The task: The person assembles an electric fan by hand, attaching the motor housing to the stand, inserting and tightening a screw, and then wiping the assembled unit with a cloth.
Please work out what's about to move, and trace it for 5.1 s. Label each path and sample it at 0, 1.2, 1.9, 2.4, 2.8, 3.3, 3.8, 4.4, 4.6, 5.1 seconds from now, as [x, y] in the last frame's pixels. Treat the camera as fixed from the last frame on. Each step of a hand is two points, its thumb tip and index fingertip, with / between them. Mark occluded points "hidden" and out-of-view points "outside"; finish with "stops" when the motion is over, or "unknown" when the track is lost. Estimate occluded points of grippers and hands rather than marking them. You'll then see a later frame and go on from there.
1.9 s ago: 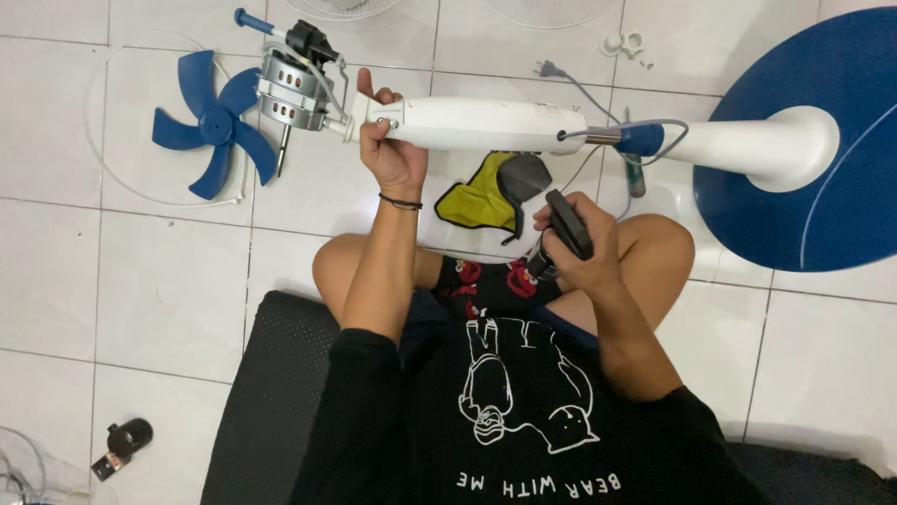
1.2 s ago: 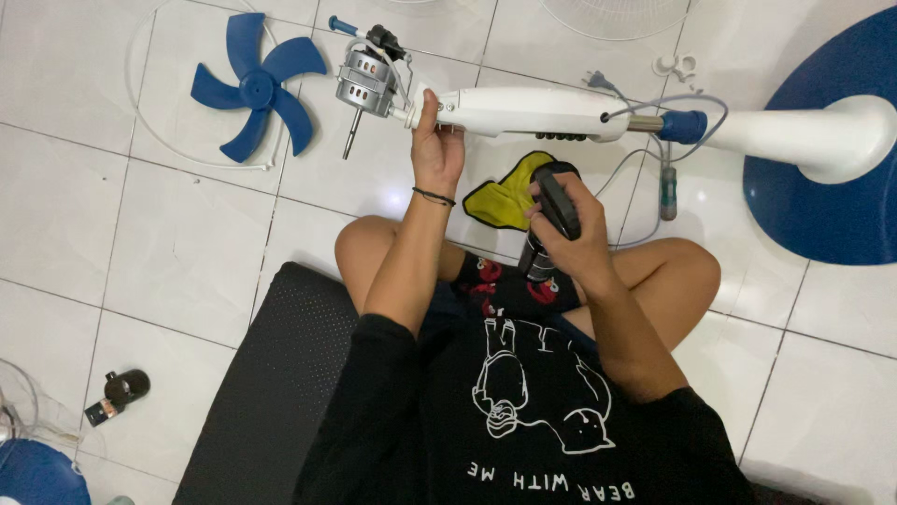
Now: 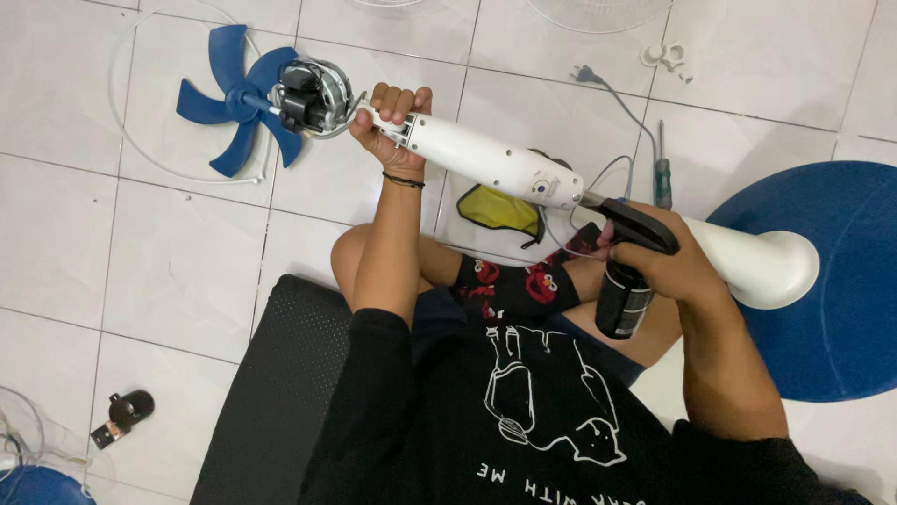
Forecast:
white fan stand with motor and blue base: [586, 199] [604, 157] [610, 54] [609, 59] [604, 46] [600, 49] [598, 62] [615, 76] stops
black spray bottle: [629, 274] [671, 238] [530, 237] [676, 218] [777, 278] [783, 273] stops
yellow and grey cloth: [505, 206] [505, 206] [505, 206] [505, 206] [505, 206] [505, 206] [507, 188] [433, 110] [418, 119] [429, 97]
left hand: [362, 112]/[374, 111] [364, 92]/[373, 83] [387, 88]/[387, 84] [404, 100]/[379, 86] [407, 105]/[381, 99] [404, 116]/[375, 105] [413, 123]/[386, 115] [437, 160]/[407, 131] stops
right hand: [616, 250]/[603, 228] [652, 220]/[645, 195] [513, 222]/[520, 202] [696, 223]/[720, 206] [814, 267]/[836, 264] [715, 237]/[766, 254] [529, 182]/[543, 186] [468, 152]/[467, 124] [458, 164]/[454, 137] [459, 166]/[456, 134]

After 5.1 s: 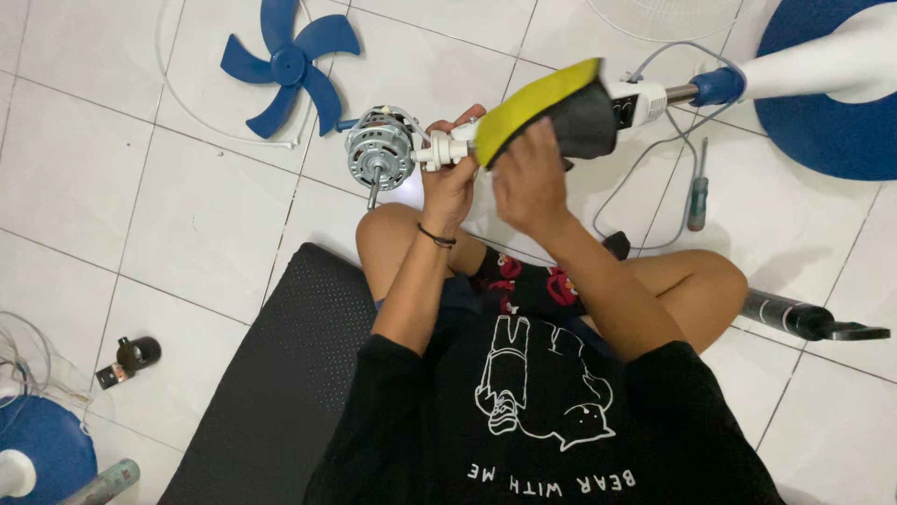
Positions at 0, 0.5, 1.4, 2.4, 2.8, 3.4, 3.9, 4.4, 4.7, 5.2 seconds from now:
white fan stand with motor and blue base: [678, 94] [673, 98] [672, 102] [669, 87] [666, 89] [650, 88] [660, 96] [658, 86] [659, 88] [664, 90]
yellow and grey cloth: [549, 114] [623, 87] [604, 95] [664, 138] [624, 162] [642, 156] [593, 110] [586, 130] [590, 120] [664, 104]
left hand: [479, 155]/[453, 124] [473, 160]/[446, 125] [469, 157]/[443, 122] [461, 148]/[435, 117] [458, 148]/[431, 117] [451, 151]/[427, 124] [473, 158]/[444, 140] stops
right hand: [499, 168]/[502, 136] [546, 136]/[556, 111] [516, 160]/[519, 130] [617, 161]/[623, 140] [634, 156]/[646, 156] [629, 178]/[637, 184] [525, 168]/[539, 116] [520, 177]/[533, 124] [525, 177]/[535, 128] [566, 149]/[623, 121]

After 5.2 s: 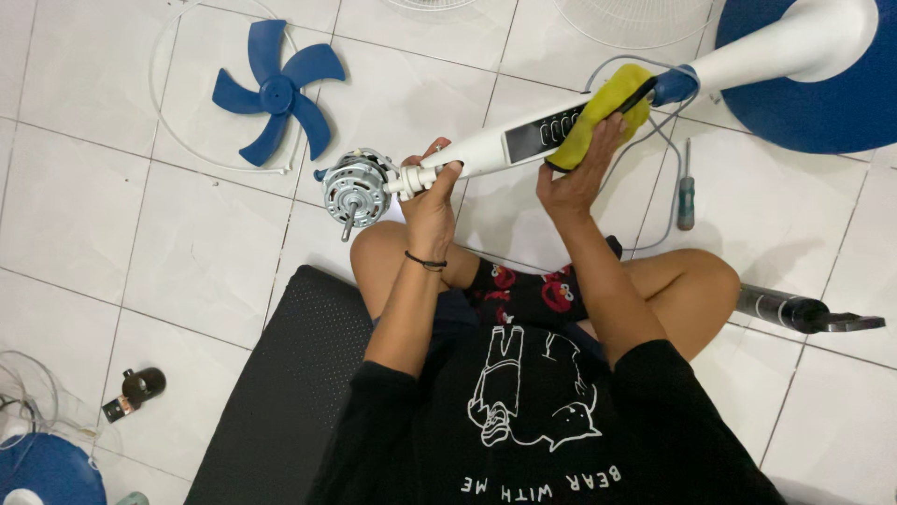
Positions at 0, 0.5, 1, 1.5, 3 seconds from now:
yellow and grey cloth: [603, 115] [593, 133] [559, 137] [552, 134] [522, 133]
right hand: [545, 159]/[596, 129] [541, 164]/[572, 140] [520, 193]/[536, 140] [521, 180]/[532, 132] [472, 195]/[502, 147]

